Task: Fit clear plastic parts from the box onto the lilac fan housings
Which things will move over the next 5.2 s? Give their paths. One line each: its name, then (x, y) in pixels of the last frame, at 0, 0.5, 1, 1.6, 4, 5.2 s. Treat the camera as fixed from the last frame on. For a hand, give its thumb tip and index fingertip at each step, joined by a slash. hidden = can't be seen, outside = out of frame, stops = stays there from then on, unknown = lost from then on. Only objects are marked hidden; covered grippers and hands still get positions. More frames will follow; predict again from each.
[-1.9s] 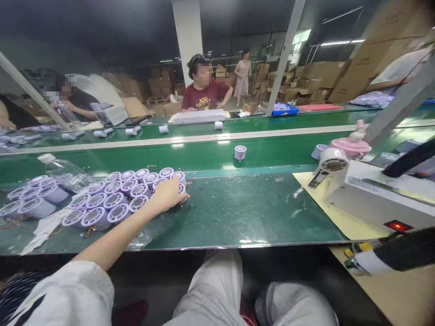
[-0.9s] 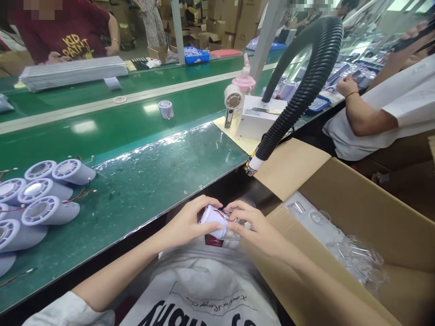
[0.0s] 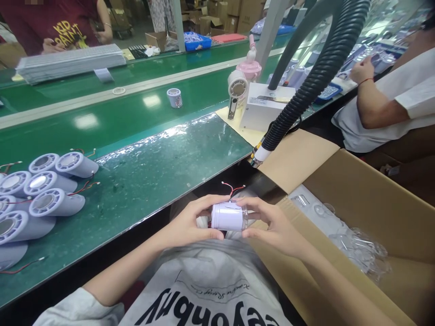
lilac fan housing: (227, 216) (228, 219) (228, 220) (226, 218) (156, 105) (156, 105)
lilac fan housing: (56, 204) (56, 204) (56, 204) (56, 204) (151, 211) (221, 214)
left hand: (225, 240)/(230, 198) (224, 242)/(232, 201) (224, 245)/(233, 202) (225, 235)/(228, 200) (147, 193)/(158, 196) (220, 234)/(224, 195)
right hand: (240, 231)/(235, 204) (244, 221)/(237, 206) (243, 204)/(237, 219) (243, 226)/(231, 204) (231, 223)/(221, 204) (235, 229)/(230, 209)

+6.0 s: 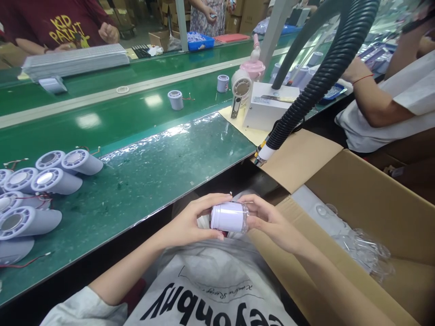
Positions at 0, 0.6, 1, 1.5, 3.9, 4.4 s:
lilac fan housing: (227, 217) (229, 220) (229, 220) (229, 221) (169, 98) (169, 98)
lilac fan housing: (82, 161) (82, 161) (82, 161) (82, 161) (150, 175) (216, 207)
clear plastic sleeve: hidden hidden hidden hidden (256, 208) (237, 208)
left hand: (225, 242)/(232, 198) (224, 246)/(234, 202) (226, 242)/(233, 204) (226, 242)/(231, 198) (141, 163)/(148, 167) (226, 223)/(224, 193)
right hand: (243, 216)/(236, 205) (244, 200)/(238, 219) (242, 200)/(230, 236) (240, 239)/(236, 208) (252, 215)/(240, 200) (230, 212)/(233, 216)

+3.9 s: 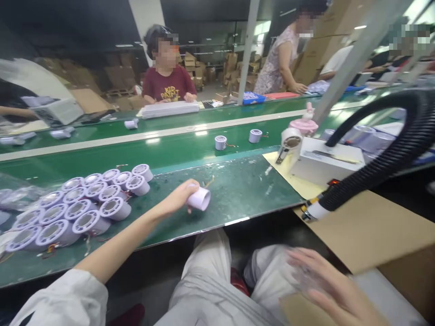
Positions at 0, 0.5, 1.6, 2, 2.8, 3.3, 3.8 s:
lilac fan housing: (199, 198) (262, 252) (267, 264) (268, 267) (266, 272) (265, 273) (269, 273)
clear plastic sleeve: (304, 273) (280, 262) (284, 275) (285, 276) (285, 282) stops
left hand: (198, 187)/(199, 191) (266, 275)/(266, 238) (260, 293)/(272, 245) (259, 298)/(272, 248) (258, 300)/(274, 252) (262, 296)/(272, 255) (262, 295)/(273, 249)
right hand: (298, 279)/(283, 254) (271, 263)/(274, 270) (278, 290)/(276, 256) (285, 284)/(277, 257) (286, 258)/(276, 275) (286, 256)/(264, 288) (284, 298)/(276, 255)

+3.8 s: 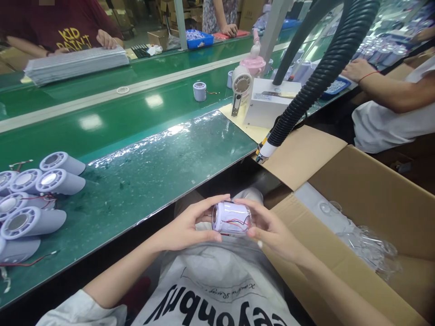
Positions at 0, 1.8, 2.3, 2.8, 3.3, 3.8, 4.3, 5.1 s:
lilac fan housing: (230, 218) (161, 102) stops
lilac fan housing: (61, 182) (60, 187) (93, 190) (156, 187) (217, 209) (225, 205) (228, 210) (229, 213)
clear plastic sleeve: hidden hidden hidden hidden (235, 201) (240, 206) (245, 213) (245, 216)
left hand: (224, 239)/(231, 197) (65, 174)/(34, 187) (101, 195)/(90, 183) (158, 197)/(153, 179) (225, 204)/(227, 202) (227, 223)/(229, 189) (226, 230)/(231, 191) (225, 236)/(233, 195)

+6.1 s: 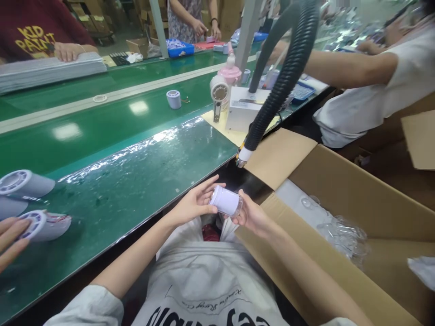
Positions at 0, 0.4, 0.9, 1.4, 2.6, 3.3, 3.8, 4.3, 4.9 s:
lilac fan housing: (225, 201) (240, 177) (236, 208) (234, 217) hidden (220, 88) stops
lilac fan housing: hidden hidden (178, 141) (178, 141) (178, 141) (207, 181) (228, 210) (229, 218) (230, 218)
clear plastic sleeve: (237, 206) (248, 183) (250, 211) (251, 219) hidden hidden hidden hidden hidden
clear plastic sleeve: hidden hidden hidden hidden hidden hidden (283, 217) (256, 216) (258, 220)
left hand: (220, 214)/(221, 176) (240, 181)/(236, 158) (236, 224)/(240, 193) (235, 229)/(235, 198) unknown
right hand: (236, 189)/(224, 203) (247, 172)/(235, 178) (246, 192)/(237, 212) (251, 232)/(247, 207) unknown

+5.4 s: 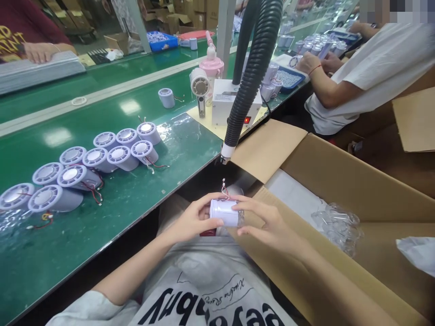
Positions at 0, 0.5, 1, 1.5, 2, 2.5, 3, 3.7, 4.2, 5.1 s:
lilac fan housing: (224, 213) (221, 184) (217, 182) (225, 217) (225, 219) (225, 221) (222, 192) (217, 177) stops
clear plastic sleeve: (240, 216) (237, 188) (232, 183) (244, 218) (242, 221) (243, 225) (236, 199) (229, 182) (231, 184) (230, 181)
left hand: (224, 223)/(227, 197) (225, 184)/(221, 170) (220, 187)/(219, 166) (221, 243)/(230, 199) (221, 245)/(228, 202) (222, 252)/(230, 205) (221, 205)/(222, 172) (220, 184)/(219, 163) (221, 189)/(223, 166) (222, 182)/(222, 162)
right hand: (237, 230)/(231, 210) (230, 198)/(235, 181) (227, 196)/(230, 178) (239, 235)/(237, 209) (241, 221)/(237, 207) (243, 205)/(236, 216) (235, 184)/(220, 194) (229, 170)/(215, 176) (227, 171)/(216, 176) (228, 165)/(218, 171)

